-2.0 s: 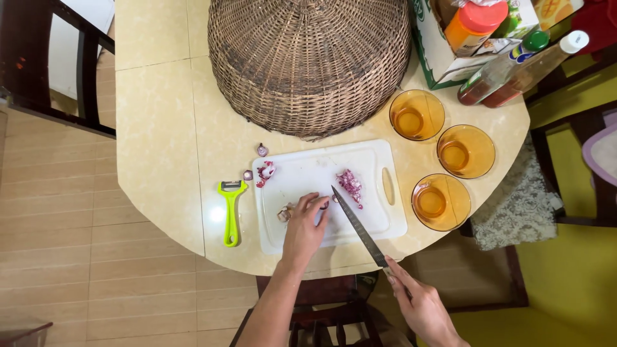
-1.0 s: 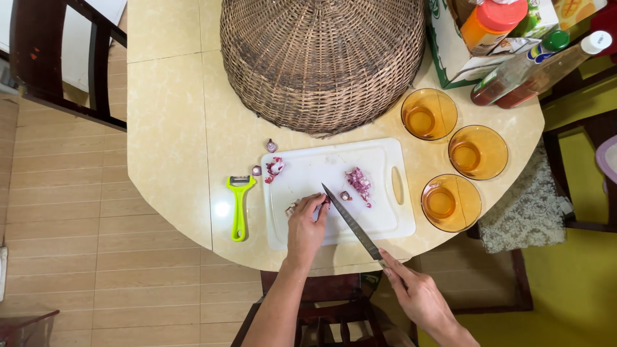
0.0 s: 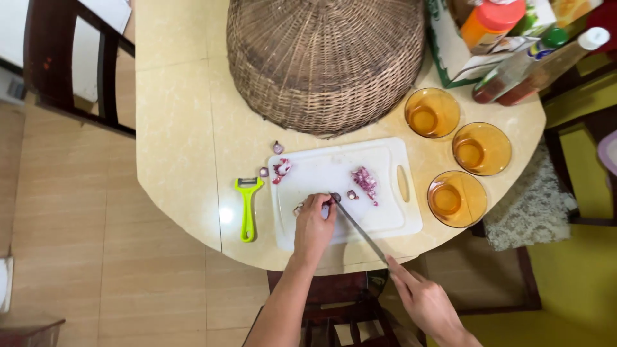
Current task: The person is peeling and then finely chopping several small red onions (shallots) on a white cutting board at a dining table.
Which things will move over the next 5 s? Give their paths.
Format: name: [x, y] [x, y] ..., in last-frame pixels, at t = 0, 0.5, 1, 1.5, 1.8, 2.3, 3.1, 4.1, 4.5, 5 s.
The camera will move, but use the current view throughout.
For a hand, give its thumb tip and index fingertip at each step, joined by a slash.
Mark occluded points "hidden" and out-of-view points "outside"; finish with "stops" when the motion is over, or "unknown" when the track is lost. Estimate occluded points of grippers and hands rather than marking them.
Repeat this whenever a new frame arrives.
kitchen knife with wooden handle: [375, 248] [410, 249] [402, 210] [404, 201] stops
small red shallot: [327, 202] hidden hidden hidden [349, 195] [352, 201] [356, 213] [371, 211] [365, 215] [366, 213]
trimmed shallot ends: [352, 195] [352, 195] [357, 192] [350, 189] [336, 190] [316, 174] [282, 148] stops
left hand: [333, 202]/[328, 195] [346, 197]/[352, 186] [354, 198]/[358, 195] [348, 187]/[347, 182] [343, 190]/[344, 186] [282, 168]/[289, 160] [350, 215]/[354, 205] [361, 219]/[360, 212] [357, 214]/[353, 210] [358, 217]/[354, 208]
right hand: [394, 278]/[388, 250] [425, 285]/[428, 259] [416, 245]/[427, 223] [353, 214]/[363, 184] [347, 203]/[349, 184] [342, 208]/[353, 195] [365, 216]/[358, 211] [370, 218]/[373, 205] [365, 222]/[369, 209] [366, 222]/[369, 209]

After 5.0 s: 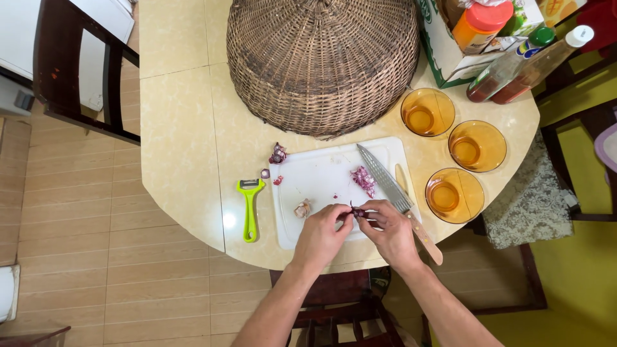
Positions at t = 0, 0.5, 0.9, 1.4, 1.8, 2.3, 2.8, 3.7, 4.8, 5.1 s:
dark red shallot skin: hidden [342, 208] [342, 209] [341, 211] [341, 211] [341, 210] [342, 209] [273, 142] stops
left hand: [351, 217]/[347, 208] [343, 212]/[342, 212] [346, 213]/[346, 209] [346, 219]/[341, 216] [348, 218]/[344, 214] [344, 217]/[338, 204] [347, 209]/[348, 201] [327, 189]/[326, 182] [351, 216]/[346, 209] [347, 211]/[346, 212]
right hand: [360, 222]/[362, 209] [361, 218]/[360, 208] [359, 220]/[359, 210] [369, 212]/[364, 204] [360, 217]/[357, 208] [363, 217]/[360, 208] [368, 216]/[361, 206] [371, 205]/[361, 203] [364, 215]/[357, 210] [366, 220]/[360, 209]

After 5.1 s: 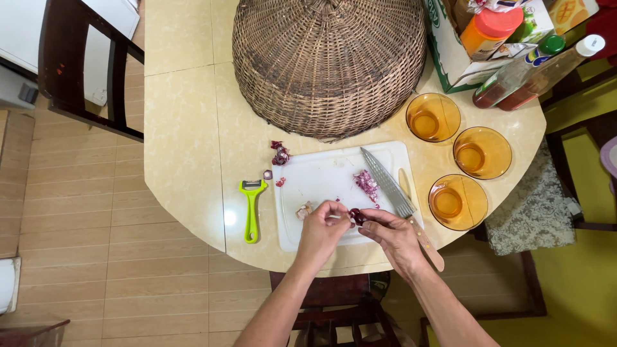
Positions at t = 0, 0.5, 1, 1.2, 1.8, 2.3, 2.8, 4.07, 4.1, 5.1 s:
kitchen knife with wooden handle: [401, 205] [401, 205] [401, 205] [401, 205] [401, 205] [401, 205] [401, 205] [394, 228] [391, 231] [365, 214]
small red shallot: [357, 216] [357, 218] [356, 214] [362, 214] [358, 213] [352, 216] [354, 218] [345, 190] stops
dark red shallot skin: hidden [338, 220] [337, 214] [344, 205] [281, 181] stops
left hand: [349, 216]/[348, 216] [351, 221]/[350, 214] [347, 211]/[346, 211] [343, 211]/[341, 209] [343, 199]/[343, 196] [343, 211]/[341, 215] [338, 202]/[338, 205] [344, 196]/[344, 193] stops
right hand: [368, 225]/[362, 213] [367, 224]/[362, 211] [363, 221]/[356, 211] [365, 221]/[361, 209] [355, 225]/[356, 209] [354, 225]/[359, 211] [355, 226]/[359, 214] [408, 249]/[407, 226] [406, 251]/[404, 226] [385, 243]/[370, 215]

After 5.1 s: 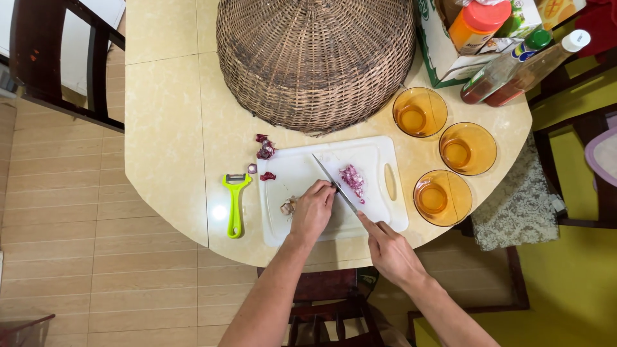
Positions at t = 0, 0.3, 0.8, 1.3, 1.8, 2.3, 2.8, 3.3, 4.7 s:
kitchen knife with wooden handle: [356, 210] [356, 211] [371, 233] [379, 240] [377, 235] [378, 240] [371, 231] [370, 230] [368, 237]
small red shallot: [335, 186] [336, 188] [336, 190] [323, 193] [326, 203] [339, 193] stops
left hand: [333, 192]/[333, 192] [334, 193]/[334, 193] [335, 195]/[334, 191] [327, 196]/[325, 183] [326, 211]/[325, 199] [339, 197]/[337, 196] stops
right hand: [375, 239]/[360, 211] [374, 239]/[361, 211] [391, 261]/[380, 231] [398, 269]/[387, 238] [391, 259]/[385, 232] [391, 264]/[384, 238] [386, 256]/[378, 230] [384, 259]/[376, 230] [384, 261]/[377, 234]

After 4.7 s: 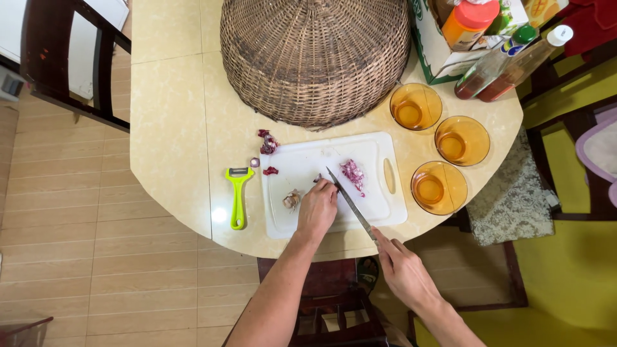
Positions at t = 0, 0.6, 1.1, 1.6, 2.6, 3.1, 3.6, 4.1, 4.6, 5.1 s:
kitchen knife with wooden handle: [366, 227] [366, 229] [361, 225] [365, 232] [373, 236] [388, 237] [375, 233] [377, 235] [373, 232] [375, 226]
left hand: [334, 192]/[333, 192] [334, 194]/[334, 195] [335, 193]/[334, 195] [334, 195]/[333, 195] [334, 195]/[332, 193] [330, 193]/[341, 186] [340, 194]/[336, 179] [327, 194]/[339, 186] stops
right hand: [382, 250]/[375, 225] [381, 253]/[374, 227] [374, 248]/[367, 222] [380, 257]/[373, 229] [384, 263]/[379, 234] [399, 263]/[397, 237] [387, 259]/[384, 235] [388, 256]/[384, 231] [386, 255]/[381, 230] [389, 250]/[383, 224]

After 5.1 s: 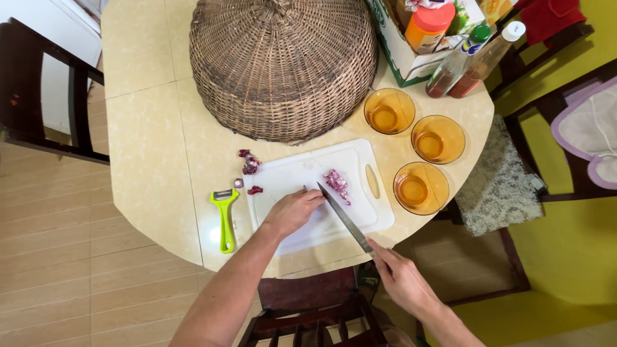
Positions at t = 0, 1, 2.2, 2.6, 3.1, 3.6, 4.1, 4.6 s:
kitchen knife with wooden handle: [361, 239] [356, 241] [351, 240] [346, 230] [355, 251] [340, 236] [348, 249] [349, 251]
left hand: [308, 208]/[322, 201] [319, 203]/[322, 195] [322, 202]/[323, 197] [321, 205]/[323, 199] [321, 210]/[324, 202] [320, 209]/[321, 204] stops
right hand: [377, 263]/[369, 237] [367, 261]/[362, 237] [365, 265]/[361, 238] [357, 254]/[352, 228] [366, 276]/[364, 248] [351, 262]/[348, 237] [358, 274]/[356, 247] [363, 280]/[358, 251]

